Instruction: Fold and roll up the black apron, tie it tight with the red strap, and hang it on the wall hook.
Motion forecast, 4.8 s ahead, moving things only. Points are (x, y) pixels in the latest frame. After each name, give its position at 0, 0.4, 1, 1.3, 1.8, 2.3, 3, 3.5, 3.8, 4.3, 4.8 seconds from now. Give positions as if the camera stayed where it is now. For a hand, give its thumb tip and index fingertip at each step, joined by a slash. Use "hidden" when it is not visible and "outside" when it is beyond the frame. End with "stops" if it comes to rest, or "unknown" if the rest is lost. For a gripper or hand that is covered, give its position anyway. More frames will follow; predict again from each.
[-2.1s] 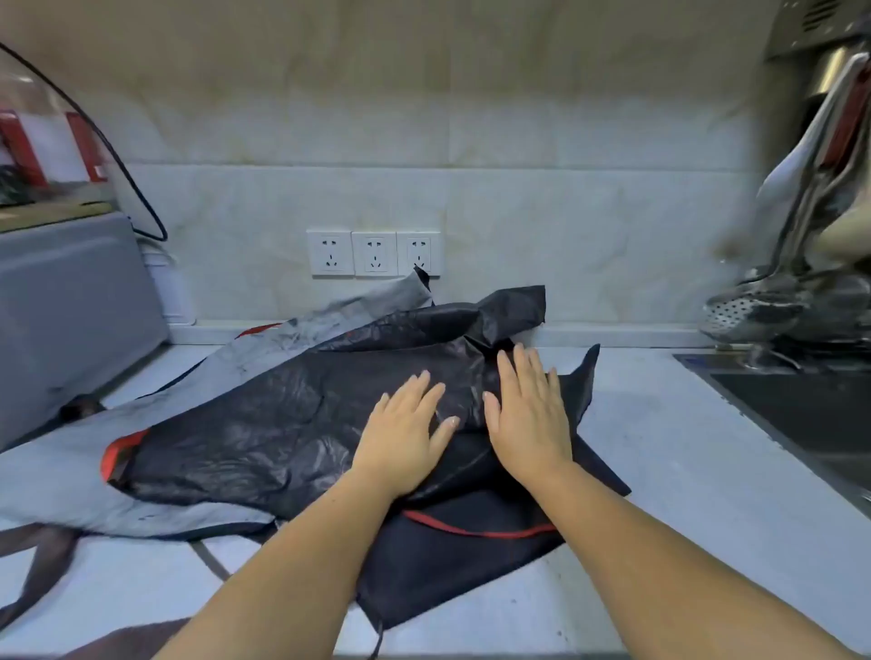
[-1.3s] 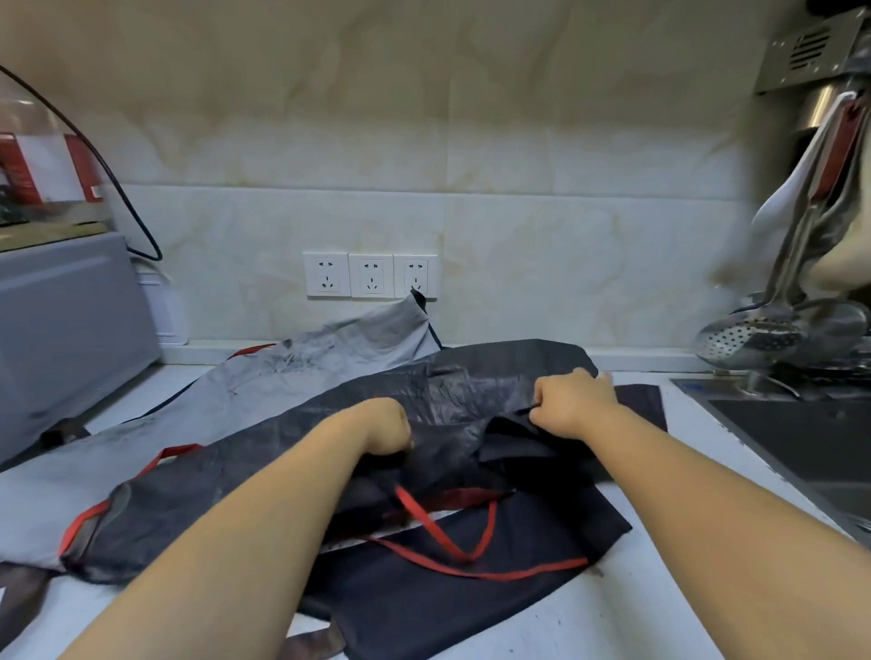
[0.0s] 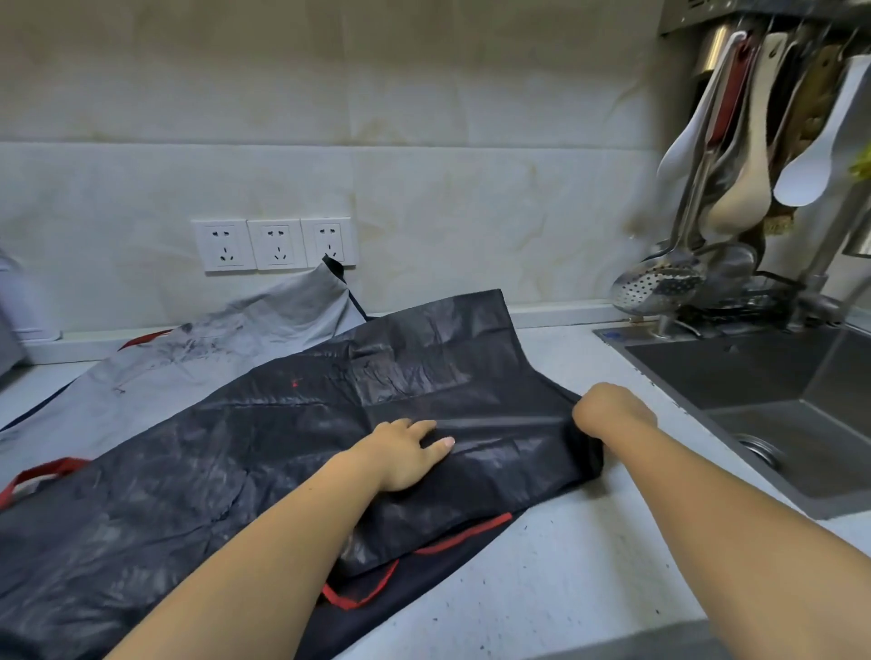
black apron with red straps: (313, 449) (312, 452) (318, 445) (320, 446) (351, 443) (354, 447) (353, 456) (340, 460) stops
left hand: (454, 440)/(433, 418) (511, 533)/(498, 462) (443, 402)/(425, 411) (423, 429)/(429, 400) (314, 454)/(305, 456) (228, 432)/(222, 441) (193, 415)/(168, 393) (284, 463)/(271, 445) (321, 438)/(299, 403) (353, 420)/(333, 383) (346, 412)/(326, 388)
right hand: (594, 419)/(595, 427) (577, 412)/(579, 408) (485, 394)/(490, 395) (470, 443)/(497, 412) (428, 432)/(435, 389) (369, 476)/(418, 402) (269, 525)/(288, 451) (299, 472)/(301, 451) (317, 360)/(316, 354) (339, 355)/(340, 346) (373, 369)/(375, 366)

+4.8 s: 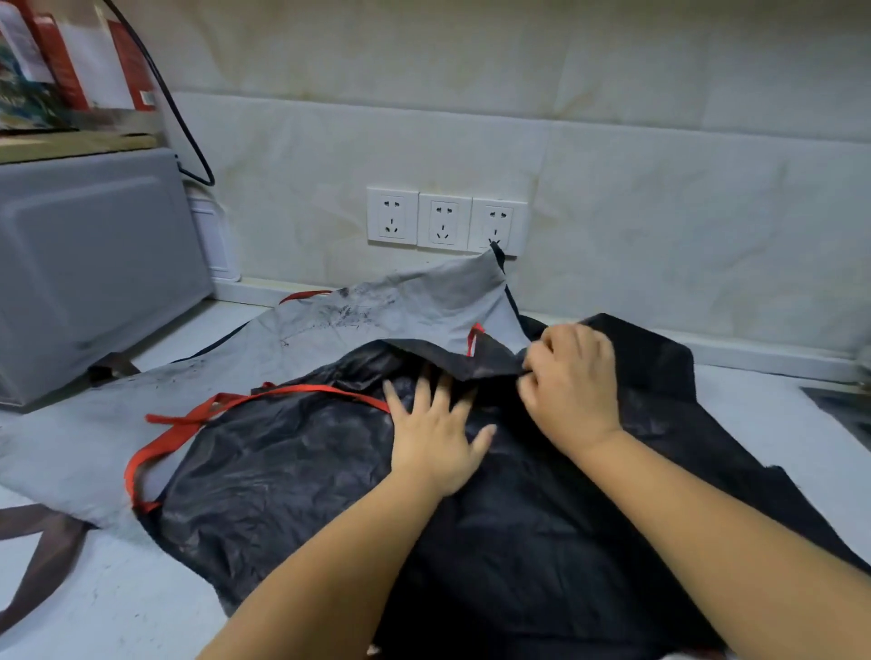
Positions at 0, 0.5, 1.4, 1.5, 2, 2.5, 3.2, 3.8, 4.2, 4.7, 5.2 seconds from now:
black apron with red straps: (476, 469) (494, 481) (482, 494) (482, 494) (470, 496) (469, 500) (490, 499) (488, 494) (493, 481) (496, 481) (508, 483)
left hand: (493, 424)/(471, 388) (509, 380)/(498, 358) (455, 456)/(495, 424) (473, 467)/(496, 430) (473, 457)/(474, 416) (428, 430)/(408, 374) (323, 411)/(306, 380) (436, 369)/(416, 393) (394, 337)/(393, 358) (457, 415)/(417, 352) (467, 448)/(475, 429)
right hand: (536, 385)/(540, 382) (521, 461)/(516, 458) (611, 441)/(569, 395) (610, 445)/(569, 403) (677, 456)/(686, 421) (740, 527)/(729, 443) (614, 461)/(670, 421) (592, 420)/(584, 367) (652, 394)/(646, 398) (544, 415)/(580, 376) (487, 428)/(495, 400)

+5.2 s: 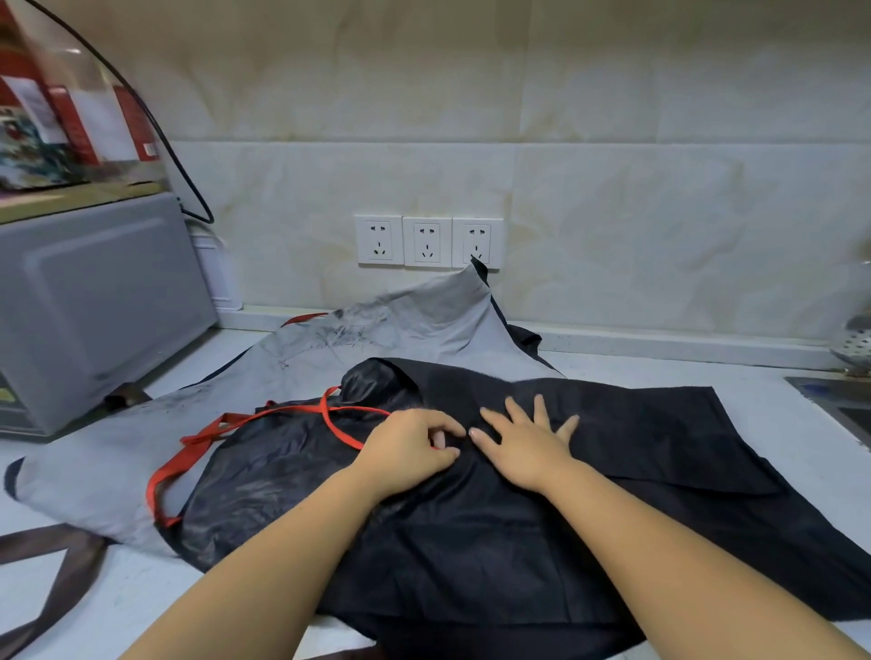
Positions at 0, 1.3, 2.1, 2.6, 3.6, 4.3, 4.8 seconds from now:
black apron with red straps: (497, 483) (495, 484) (493, 492) (496, 490) (495, 487) (472, 484) (478, 484)
left hand: (454, 451)/(462, 433) (341, 397)/(348, 378) (462, 520)/(461, 512) (472, 517)/(465, 473) (489, 448)/(491, 413) (504, 414)/(473, 385) (519, 415)/(513, 385)
right hand: (475, 432)/(484, 405) (440, 459)/(447, 426) (476, 462)/(469, 441) (486, 447)/(479, 438) (535, 430)/(531, 402) (613, 409)/(634, 393) (671, 428)/(670, 412)

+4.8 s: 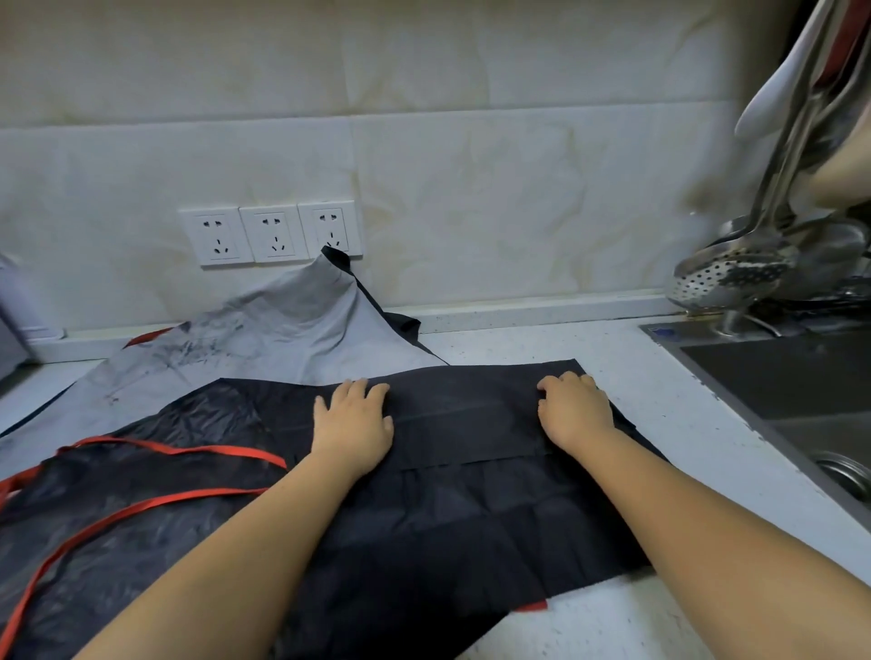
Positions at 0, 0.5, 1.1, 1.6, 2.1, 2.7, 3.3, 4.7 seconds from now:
black apron with red straps: (354, 490) (348, 479) (363, 518) (360, 522) (362, 521) (354, 519) (342, 522) (315, 548)
left hand: (390, 409)/(385, 377) (446, 402)/(417, 363) (449, 469)/(459, 457) (454, 453)/(454, 448) (324, 406)/(337, 364) (146, 460)/(184, 429) (286, 496)/(280, 455) (260, 513)/(300, 492)
right hand: (536, 394)/(538, 378) (493, 427)/(509, 404) (612, 393)/(602, 390) (574, 400)/(578, 368) (373, 442)/(368, 407) (345, 467)/(351, 428) (346, 466)/(351, 429) outside/(276, 595)

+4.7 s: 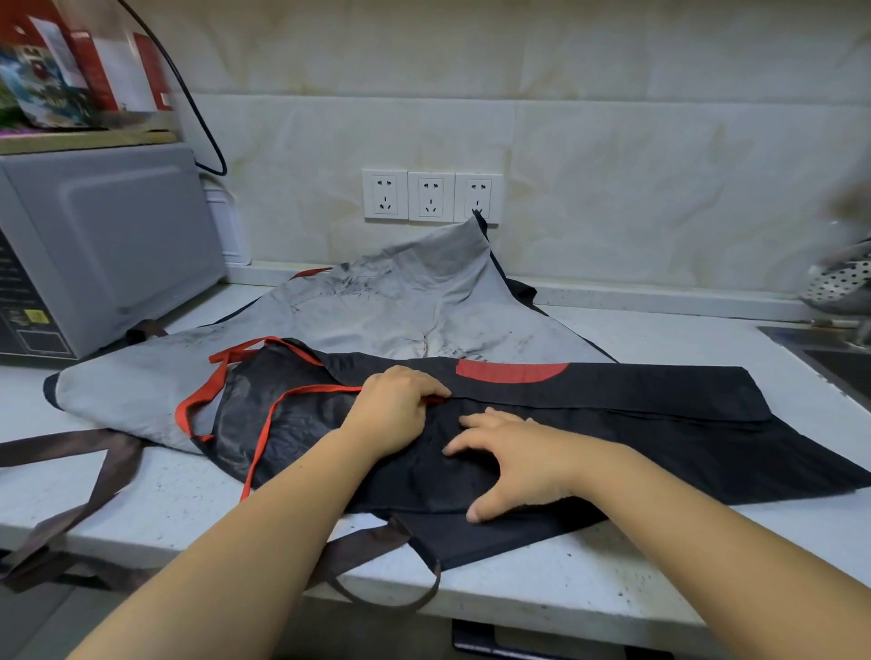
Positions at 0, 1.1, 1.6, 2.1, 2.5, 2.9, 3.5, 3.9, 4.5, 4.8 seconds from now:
black apron with red straps: (470, 429) (471, 402) (462, 396) (462, 393) (458, 395) (456, 394) (457, 394) (463, 393) (461, 395) (453, 396)
left hand: (421, 399)/(449, 393) (405, 380)/(399, 396) (498, 409)/(501, 391) (504, 413)/(505, 383) (506, 413)/(505, 384) (503, 412)/(505, 384) (506, 412)/(506, 384) (449, 398)/(458, 371) (305, 385)/(293, 370) (268, 417)/(248, 420)
right hand: (466, 516)/(442, 452) (523, 409)/(529, 410) (532, 391)/(539, 386) (547, 391)/(581, 368) (625, 390)/(665, 378) (648, 385)/(702, 382) (672, 392)/(698, 380) (501, 394)/(495, 382) (430, 386)/(432, 370) (406, 388)/(427, 382)

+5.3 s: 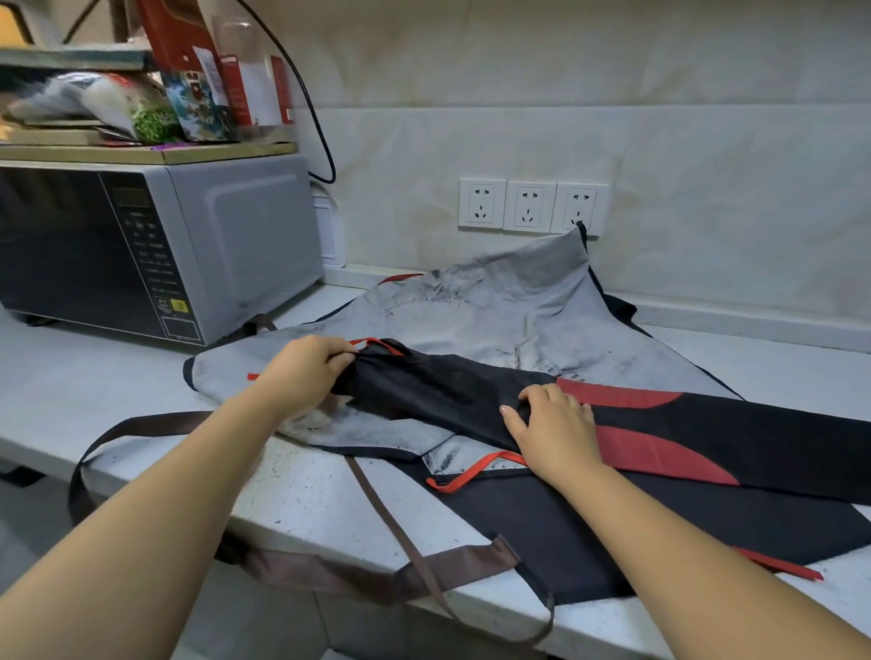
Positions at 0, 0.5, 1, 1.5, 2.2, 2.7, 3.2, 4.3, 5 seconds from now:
left hand: (347, 350)/(356, 363) (467, 370)/(478, 354) (588, 417)/(585, 397) (843, 461)/(836, 448) outside outside/(868, 418) outside (834, 434)/(859, 436) (822, 430)/(830, 432)
right hand: (505, 405)/(521, 398) (512, 398)/(520, 390) (674, 415)/(678, 396) outside/(852, 412) outside outside/(865, 432) outside outside/(853, 445) (862, 458)/(847, 453)

